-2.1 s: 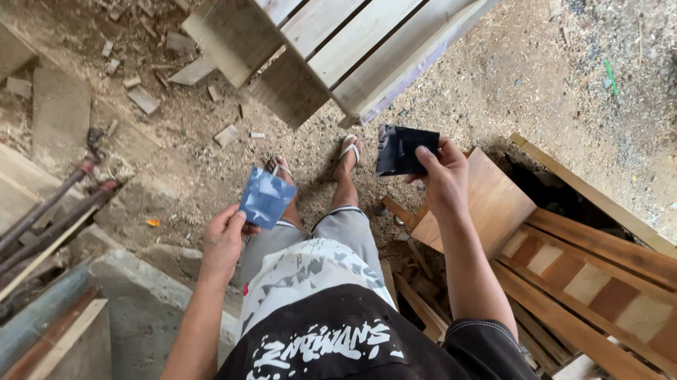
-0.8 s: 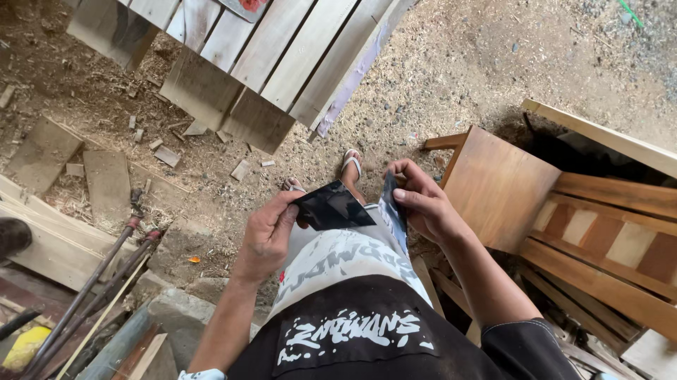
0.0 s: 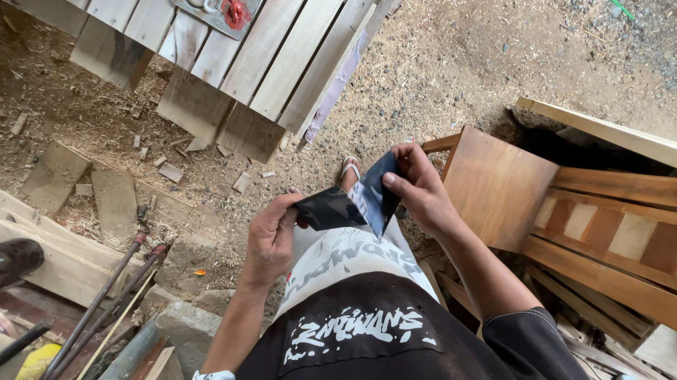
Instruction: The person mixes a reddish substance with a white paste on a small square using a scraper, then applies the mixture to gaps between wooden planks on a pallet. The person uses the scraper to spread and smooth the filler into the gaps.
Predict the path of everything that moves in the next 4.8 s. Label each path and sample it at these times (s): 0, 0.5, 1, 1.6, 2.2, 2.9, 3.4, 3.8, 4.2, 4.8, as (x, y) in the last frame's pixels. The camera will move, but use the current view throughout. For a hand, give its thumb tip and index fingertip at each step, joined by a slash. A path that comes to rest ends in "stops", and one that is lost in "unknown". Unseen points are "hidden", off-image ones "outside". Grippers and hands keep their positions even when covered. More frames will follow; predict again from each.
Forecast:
dark blue metal scraper blade: (329, 209) (330, 189) (349, 170) (360, 170) (403, 148) (471, 96) outside outside outside outside
dark blue metal scraper blade: (377, 192) (426, 141) (423, 147) (417, 161) (465, 116) (561, 53) outside outside outside outside
left hand: (297, 210)/(307, 204) (296, 191)/(309, 188) (321, 189)/(335, 187) (331, 191)/(346, 182) (367, 169)/(382, 162) (442, 106)/(450, 114) outside outside outside outside
right hand: (386, 175)/(388, 160) (450, 140)/(457, 127) (444, 164)/(442, 147) (443, 172)/(436, 162) (485, 135)/(482, 126) (577, 30)/(551, 3) outside outside outside outside

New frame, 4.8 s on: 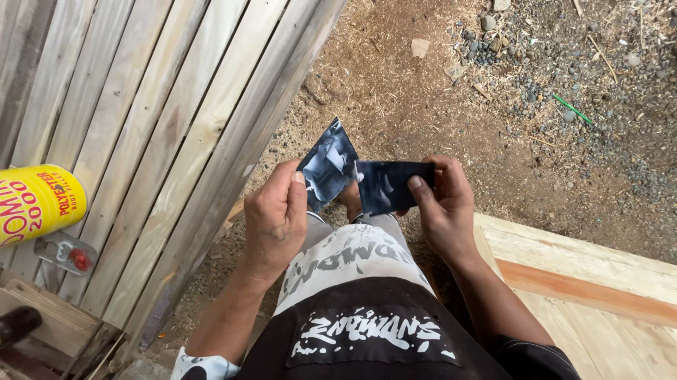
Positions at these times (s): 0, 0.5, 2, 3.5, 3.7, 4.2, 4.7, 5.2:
dark blue metal scraper blade: (328, 165) (318, 143) (242, 105) (264, 70) (306, 55) (371, 33) (375, 45) (395, 61)
dark blue metal scraper blade: (394, 186) (368, 154) (326, 104) (317, 36) (369, 41) (430, 78) (480, 18) (465, 31)
left hand: (299, 173)/(308, 165) (301, 149)/(314, 136) (214, 114)/(229, 92) (223, 62)/(241, 58) (267, 44)/(283, 37) (323, 33)/(334, 24) (332, 66)/(347, 49) (341, 85)/(356, 65)
right hand: (412, 179)/(419, 164) (386, 145)/(391, 130) (344, 93)/(351, 77) (349, 12)/(330, 5) (399, 17)/(387, 15) (461, 58)/(460, 40) (501, 35)/(494, 11) (497, 47)/(485, 37)

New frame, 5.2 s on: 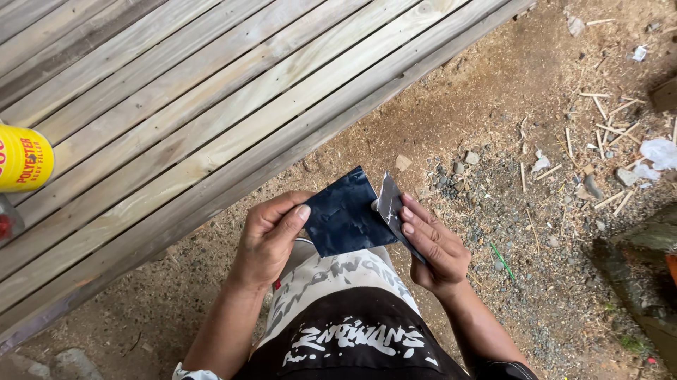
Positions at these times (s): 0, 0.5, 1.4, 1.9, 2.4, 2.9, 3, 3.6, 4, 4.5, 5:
dark blue metal scraper blade: (346, 213) (326, 199) (327, 127) (343, 99) (349, 102) (337, 107) (335, 107) (352, 76) (400, 54) (427, 22) (469, 36)
dark blue metal scraper blade: (396, 214) (435, 173) (430, 104) (411, 100) (405, 91) (398, 97) (401, 97) (467, 42) outside outside outside
left hand: (305, 212)/(321, 205) (289, 205)/(302, 199) (292, 138)/(303, 134) (313, 116)/(322, 107) (314, 123)/(319, 108) (297, 126)/(305, 109) (295, 125)/(303, 107) (318, 88)/(329, 82) (373, 70)/(374, 53) (396, 9)/(408, 11) (437, 24)/(446, 20)
right hand: (412, 232)/(404, 225) (460, 196)/(455, 177) (410, 117)/(424, 99) (398, 113)/(395, 97) (400, 96)/(393, 81) (397, 103)/(387, 82) (401, 105)/(390, 83) (475, 55)/(480, 50) (530, 0)/outside outside outside

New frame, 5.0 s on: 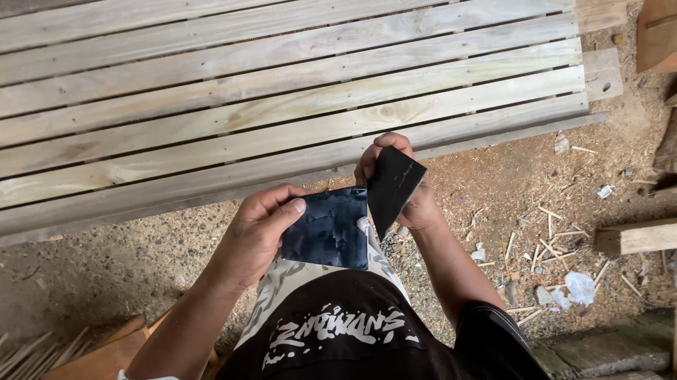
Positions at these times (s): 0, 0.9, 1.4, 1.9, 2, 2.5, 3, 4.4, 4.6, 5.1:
dark blue metal scraper blade: (327, 227) (313, 244) (314, 251) (314, 248) (316, 240) (302, 220) (275, 222) (168, 199) (165, 198) (183, 180)
dark blue metal scraper blade: (392, 188) (360, 194) (343, 189) (405, 207) (406, 206) (367, 207) (348, 243) (251, 150) (237, 153) (215, 167)
left hand: (302, 203)/(315, 200) (284, 223)/(298, 219) (282, 229)/(299, 227) (280, 234)/(295, 233) (283, 231)/(296, 226) (266, 213)/(279, 208) (237, 221)/(246, 208) (145, 170)/(154, 166) (144, 170)/(154, 162) (157, 161)/(163, 150)
right hand: (398, 178)/(381, 142) (360, 190)/(352, 151) (346, 203)/(339, 159) (407, 182)/(390, 152) (406, 174)/(382, 159) (355, 186)/(349, 141) (321, 207)/(306, 180) (261, 133)/(270, 136) (251, 145)/(258, 140) (236, 175)/(241, 168)

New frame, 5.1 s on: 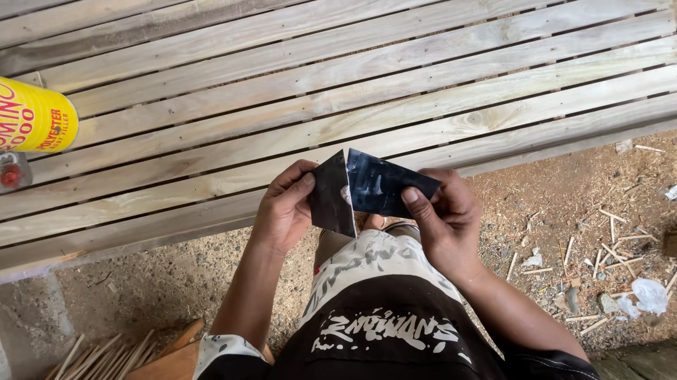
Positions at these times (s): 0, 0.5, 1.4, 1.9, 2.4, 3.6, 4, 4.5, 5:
dark blue metal scraper blade: (332, 195) (348, 194) (345, 201) (349, 194) (368, 194) (357, 127) (359, 107) (366, 110) (319, 108)
dark blue metal scraper blade: (386, 185) (420, 189) (408, 184) (412, 218) (438, 172) (531, 157) (502, 148) (453, 121) (473, 84)
left hand: (309, 178)/(316, 168) (321, 175)/(329, 173) (327, 176)/(336, 183) (332, 169)/(340, 176) (354, 166)/(359, 177) (338, 132)/(341, 129) (340, 110)/(344, 109) (347, 105)/(350, 109) (300, 105)/(303, 107)
right hand: (410, 192)/(410, 185) (446, 186)/(447, 185) (410, 167)/(400, 151) (409, 201)/(398, 196) (447, 156)/(435, 142) (551, 155)/(546, 149) (521, 141)/(518, 131) (462, 113)/(454, 93) (485, 79)/(487, 69)

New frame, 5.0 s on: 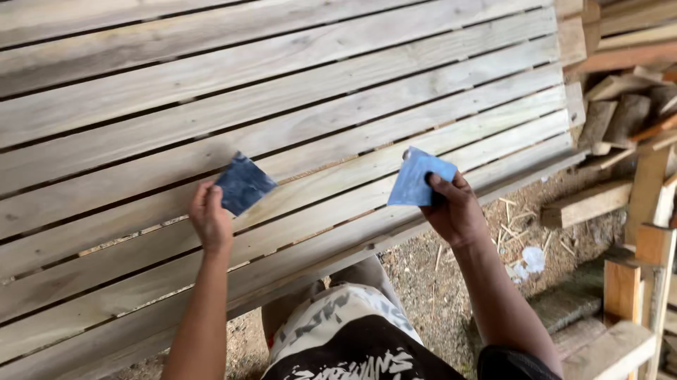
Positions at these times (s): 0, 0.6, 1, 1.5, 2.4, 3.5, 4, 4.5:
dark blue metal scraper blade: (242, 184) (338, 149) (334, 151) (348, 200) (37, 340) (29, 333) stops
dark blue metal scraper blade: (421, 178) (444, 180) (478, 173) (452, 143) (221, 279) (258, 218) (248, 217) (248, 215)
left hand: (217, 185)/(221, 185) (318, 148)/(320, 147) (320, 147)/(315, 142) (337, 215)/(339, 214) (49, 366)/(49, 358) (39, 361)/(46, 353) (42, 367)/(50, 355) (45, 367)/(51, 357)
right hand: (434, 177)/(432, 160) (457, 170)/(446, 161) (496, 167)/(476, 157) (466, 138)/(444, 123) (221, 273)/(209, 253) (272, 219)/(264, 213) (254, 225)/(243, 221) (252, 222)/(243, 219)

